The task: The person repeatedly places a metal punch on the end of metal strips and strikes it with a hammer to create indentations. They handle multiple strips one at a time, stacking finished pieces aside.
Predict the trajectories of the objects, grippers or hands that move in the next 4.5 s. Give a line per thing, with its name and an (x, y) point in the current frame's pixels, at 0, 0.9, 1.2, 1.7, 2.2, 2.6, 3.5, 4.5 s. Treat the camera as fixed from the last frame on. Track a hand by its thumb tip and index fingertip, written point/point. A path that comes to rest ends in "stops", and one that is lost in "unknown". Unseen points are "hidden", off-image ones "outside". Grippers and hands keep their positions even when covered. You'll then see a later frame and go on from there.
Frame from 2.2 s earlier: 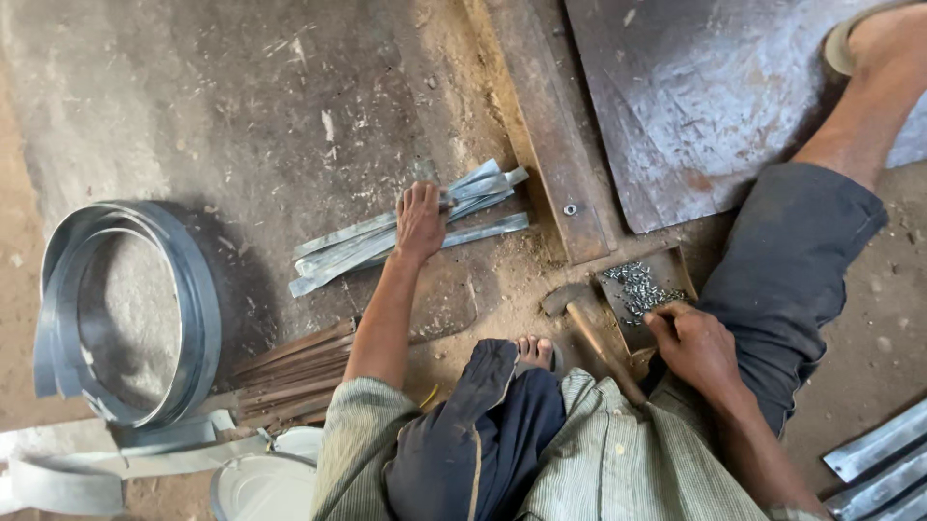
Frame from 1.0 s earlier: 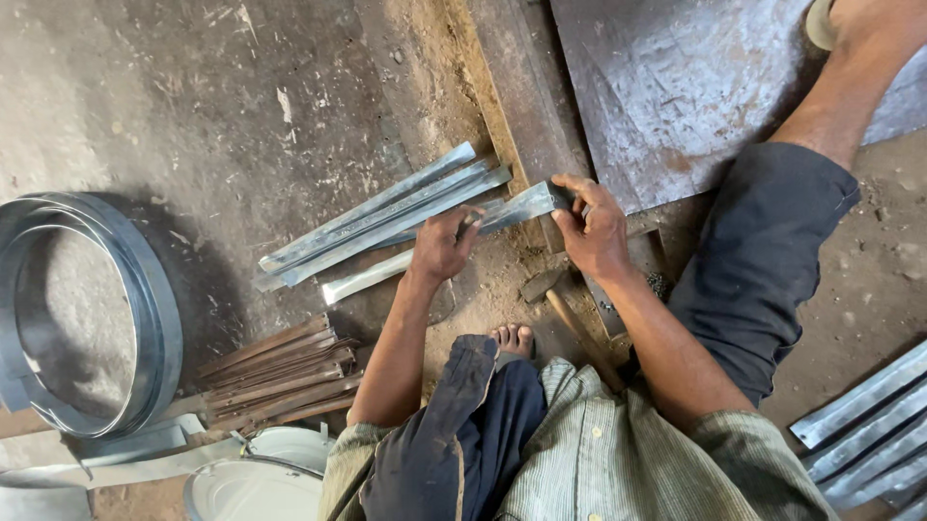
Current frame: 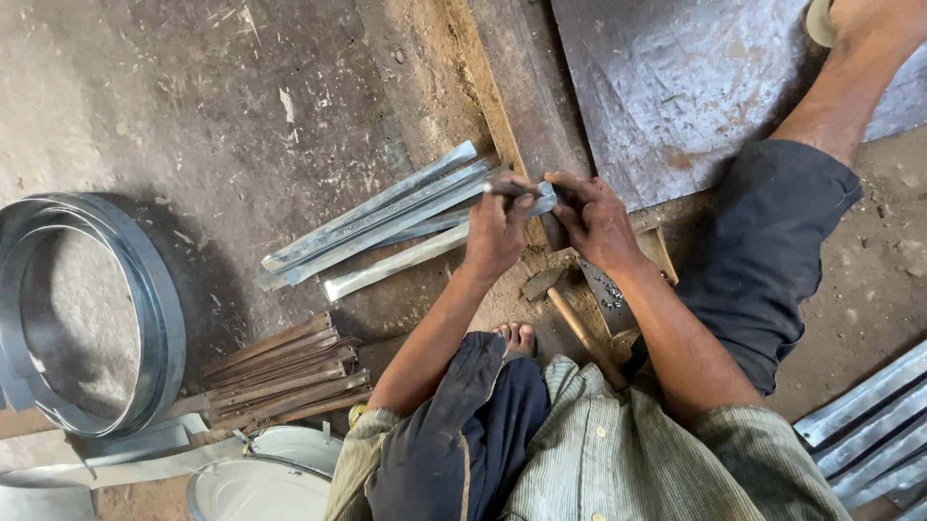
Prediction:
wooden-handled hammer: (569, 314) (598, 300) (885, 373) (628, 239) (655, 228) (615, 251) (567, 316) (567, 316)
dark metal punch: (510, 188) (544, 194) (553, 189) (557, 180) (545, 182) (506, 169) (304, 252) (427, 285)
galvanized metal strip: (440, 243) (436, 249) (436, 249) (432, 249) (436, 250) (439, 249) (323, 222) (439, 239)
left hand: (530, 192)/(524, 186) (547, 202)/(544, 179) (544, 200)/(548, 176) (550, 193)/(552, 172) (545, 195)/(545, 172) (518, 174)/(516, 167) (315, 231)/(308, 224) (439, 272)/(443, 274)
right hand: (556, 207)/(550, 177) (609, 333)/(642, 343) (702, 308)/(687, 312) (648, 294)/(652, 291) (663, 257)/(667, 286) (625, 284)/(635, 301) (564, 220)/(565, 196) (556, 213)/(553, 183)

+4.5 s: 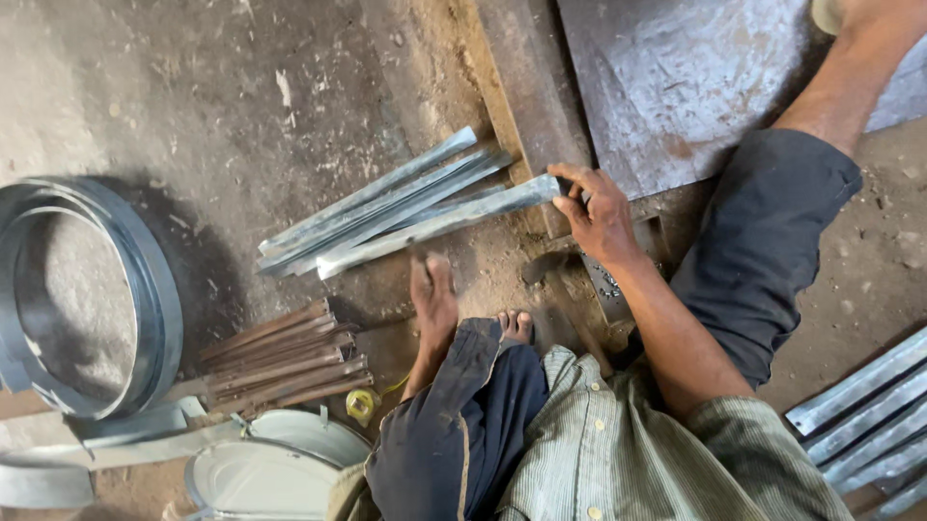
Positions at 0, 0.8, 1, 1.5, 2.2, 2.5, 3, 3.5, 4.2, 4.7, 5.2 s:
wooden-handled hammer: (569, 304) (569, 304) (566, 304) (661, 231) (612, 229) (645, 204) (564, 305) stops
dark metal punch: (426, 271) (524, 173) (527, 173) (546, 174) (549, 174) (551, 181) (460, 164) (429, 226) (440, 199) (432, 225) (429, 209)
galvanized metal strip: (439, 224) (434, 224) (435, 225) (429, 227) (423, 230) (428, 228) (435, 230) (437, 224) (832, 175) (859, 450) hidden
galvanized metal strip: hidden hidden hidden hidden hidden hidden hidden hidden hidden (380, 228) (411, 235)
left hand: (438, 258)/(442, 260) (542, 182)/(536, 170) (540, 183)/(535, 172) (541, 194)/(546, 164) (551, 186)/(556, 168) (549, 185)/(555, 173) (473, 169)/(471, 166) (437, 214)/(437, 209) (459, 194)/(460, 184) (417, 207)/(429, 204) (440, 207)/(445, 213)
right hand: (556, 199)/(554, 169) (577, 212)/(588, 183) (564, 287)/(586, 280) (673, 283)/(677, 299) (658, 263)/(680, 280) (656, 246)/(676, 273) (565, 334)/(581, 340) (573, 322)/(583, 309) (723, 292)/(732, 295) outside (577, 218)/(589, 188)

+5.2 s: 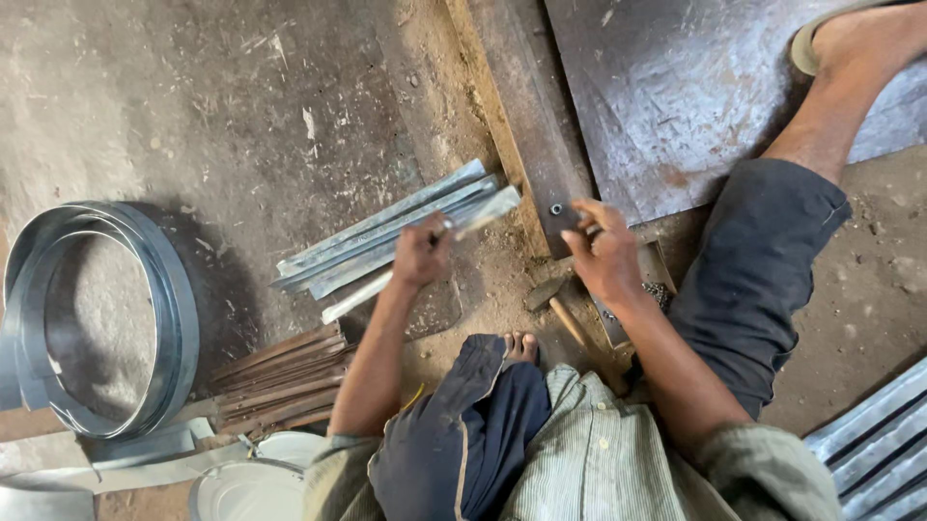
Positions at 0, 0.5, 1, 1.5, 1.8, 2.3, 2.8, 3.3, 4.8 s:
wooden-handled hammer: (569, 323) (569, 323) (569, 323) (569, 323) (569, 323) (585, 317) (605, 232) (646, 217) (562, 320)
dark metal punch: (439, 232) (472, 239) (434, 226) (517, 205) (526, 207) (537, 207) (549, 198) (557, 197) (431, 261)
galvanized metal strip: (422, 256) (447, 256) (447, 252) (446, 254) (445, 253) (444, 254) (438, 256) (441, 255) (447, 249)
left hand: (450, 230)/(454, 235) (481, 237)/(482, 229) (466, 215)/(469, 233) (538, 211)/(531, 200) (542, 214)/(536, 202) (545, 220)/(543, 201) (548, 209)/(553, 188) (548, 211)/(554, 192) (428, 261)/(434, 248)
right hand: (579, 239)/(590, 212) (559, 235)/(558, 198) (555, 223)/(553, 207) (555, 227)/(554, 202) (587, 236)/(597, 219) (599, 357)/(611, 362) (641, 276)/(677, 296) (669, 259)/(684, 293) (573, 355)/(590, 351)

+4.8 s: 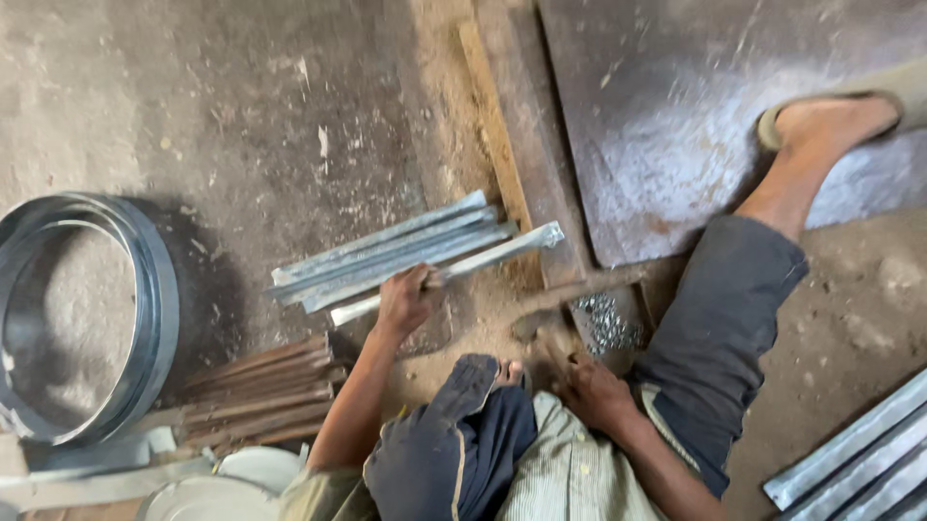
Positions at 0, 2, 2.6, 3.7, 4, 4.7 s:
dark metal punch: (432, 284) hidden hidden (459, 272) (480, 240) (523, 239)
right hand: (559, 388)/(575, 385) (564, 137)/(566, 117) (552, 244)/(559, 223) (550, 261)/(550, 246) (549, 263)/(550, 246) (551, 383)/(568, 386)

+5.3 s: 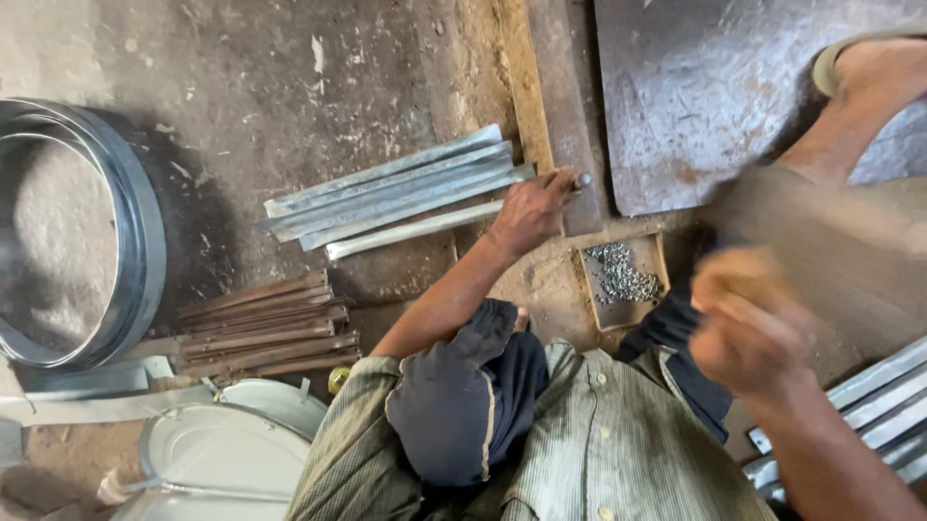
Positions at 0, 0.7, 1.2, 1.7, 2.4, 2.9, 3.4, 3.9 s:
wooden-handled hammer: (826, 260) (661, 229) (573, 296) (560, 297) (561, 294) (563, 293) (568, 310) (568, 310)
dark metal punch: (578, 181) (573, 182) (561, 182) (592, 185) (515, 157) (459, 233) (472, 172) (438, 187)
galvanized metal strip: (449, 220) (448, 220) (452, 238) (450, 234) (451, 237) (450, 234) (510, 163) outside
left hand: (566, 194)/(574, 176) (568, 195)/(569, 180) (560, 189)/(564, 167) (575, 190)/(579, 175) (531, 164)/(533, 155) (453, 222)/(460, 208) (512, 154)/(538, 171) (436, 169)/(423, 133)
right hand: (674, 271)/(671, 276) (675, 263)/(676, 280) (573, 317)/(577, 329) (545, 320)/(572, 327) (549, 320)/(575, 327) (559, 321)/(582, 312) (527, 272)/(538, 270) (877, 165)/(874, 205)

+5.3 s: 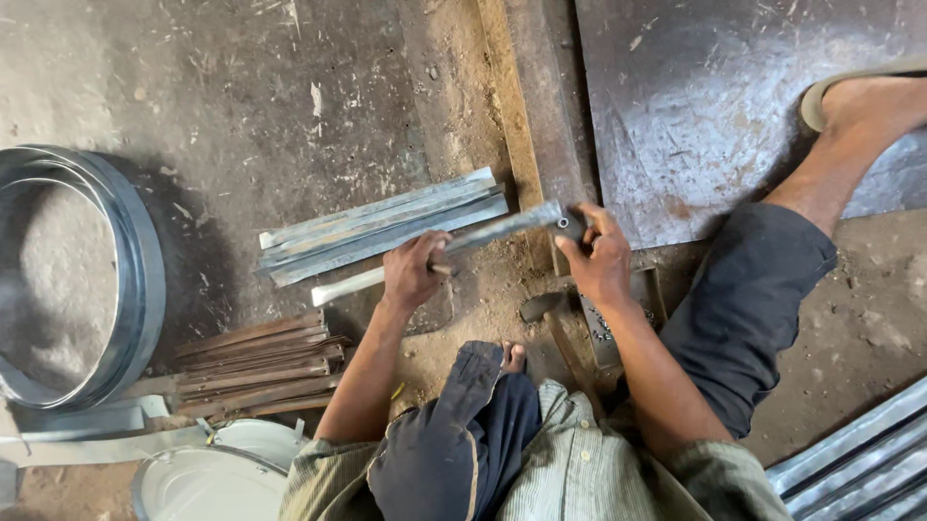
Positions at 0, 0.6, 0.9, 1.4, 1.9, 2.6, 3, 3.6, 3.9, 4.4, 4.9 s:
wooden-handled hammer: (561, 340) (561, 340) (561, 340) (561, 340) (561, 340) (880, 396) (827, 332) (682, 258) (611, 313) (606, 262) (616, 262)
dark metal punch: (440, 268) (429, 250) (463, 225) (528, 213) (543, 210) (569, 213) (575, 211) (570, 207) (576, 214) (556, 215) (501, 195)
galvanized metal strip: (437, 252) (448, 253) (448, 254) (447, 253) (446, 254) (445, 256) (444, 254) (446, 253) (446, 283) stops
left hand: (435, 244)/(443, 236) (445, 235)/(423, 247) (473, 246)/(475, 254) (545, 221)/(546, 217) (556, 221)/(554, 210) (564, 222)/(567, 207) (563, 220)/(567, 207) (558, 223)/(559, 205) (564, 225)/(564, 211) (557, 227)/(557, 208) (521, 199)/(519, 196)
right hand: (569, 238)/(580, 213) (567, 233)/(566, 213) (568, 233)/(568, 212) (570, 232)/(569, 214) (574, 300)/(582, 292) (723, 361)/(706, 359) (682, 321)/(691, 331) (678, 296)/(680, 327) (618, 339)/(616, 366) (595, 298)/(602, 316) (607, 294)/(612, 307)

